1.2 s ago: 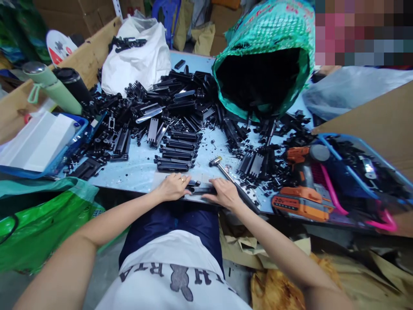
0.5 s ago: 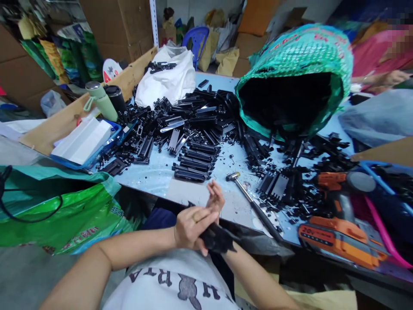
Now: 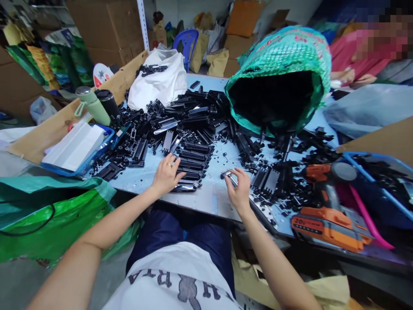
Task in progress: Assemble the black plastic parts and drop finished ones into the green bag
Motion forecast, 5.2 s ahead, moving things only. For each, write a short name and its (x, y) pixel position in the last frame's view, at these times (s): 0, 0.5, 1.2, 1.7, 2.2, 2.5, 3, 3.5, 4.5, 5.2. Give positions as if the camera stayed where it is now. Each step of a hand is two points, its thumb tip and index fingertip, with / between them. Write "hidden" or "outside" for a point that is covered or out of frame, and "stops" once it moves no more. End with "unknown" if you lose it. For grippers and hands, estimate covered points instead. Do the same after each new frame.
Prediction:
teal smartphone: (119, 137) (119, 137) hidden hidden (251, 182) outside outside hidden hidden hidden
orange and grey cordless drill: (331, 203) (331, 203) (331, 203) (331, 203) (331, 203) (331, 203) (331, 203) (332, 200) hidden (204, 135)
left hand: (187, 177)/(183, 163) (199, 188)/(199, 170) (125, 135)/(125, 131) unknown
right hand: (227, 178)/(230, 172) (297, 162)/(316, 156) (291, 172)/(295, 169) (207, 167)/(205, 163) (296, 192)/(286, 188) outside outside (359, 188)/(366, 192) unknown

